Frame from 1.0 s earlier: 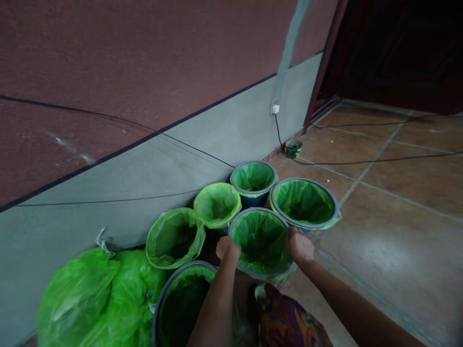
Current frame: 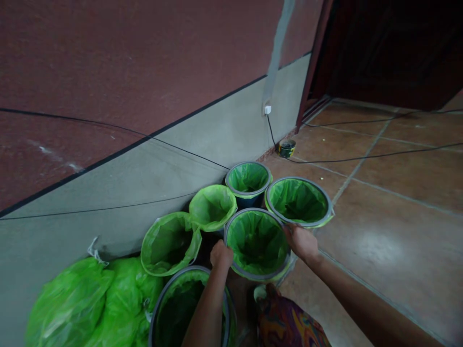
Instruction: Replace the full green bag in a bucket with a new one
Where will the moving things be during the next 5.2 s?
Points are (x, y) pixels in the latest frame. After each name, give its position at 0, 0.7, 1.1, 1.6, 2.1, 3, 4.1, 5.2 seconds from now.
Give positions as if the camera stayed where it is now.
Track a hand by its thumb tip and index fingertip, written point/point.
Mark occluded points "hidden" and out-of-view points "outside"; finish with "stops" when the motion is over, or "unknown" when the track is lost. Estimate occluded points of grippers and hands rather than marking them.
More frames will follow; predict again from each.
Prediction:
gray plastic bucket rim ring: (190, 313) (190, 313) (190, 313) (190, 313) (190, 313) (190, 313) (190, 313) outside
left hand: (227, 247)/(226, 248) (229, 243)/(225, 241) (228, 245)/(225, 241) (226, 245)/(224, 242) (226, 245)/(225, 242) (226, 247)/(227, 245) (227, 249)/(228, 248) outside
right hand: (286, 227)/(287, 228) (286, 220)/(285, 221) (286, 224)/(284, 221) (319, 190)/(320, 192) (321, 190)/(319, 189) (254, 194)/(251, 192) (253, 198)/(250, 197) (219, 280)/(220, 278)

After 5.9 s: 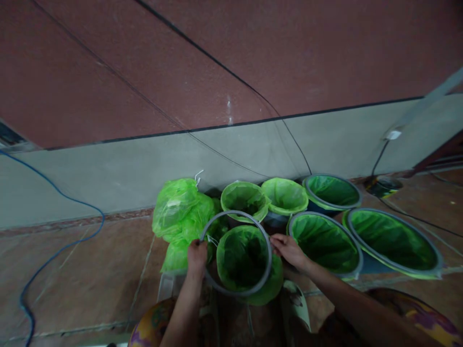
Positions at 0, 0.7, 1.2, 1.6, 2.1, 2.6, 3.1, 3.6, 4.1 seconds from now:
gray plastic bucket rim ring: (235, 254) (236, 217) (237, 197) (245, 201) stops
right hand: (272, 240)/(268, 245) (260, 238)/(260, 231) (270, 245)/(265, 241) (262, 247)/(256, 244) (252, 243)/(250, 236) (246, 250)/(244, 253) (265, 242)/(263, 238) (274, 241)/(273, 241) (280, 242)/(278, 247)

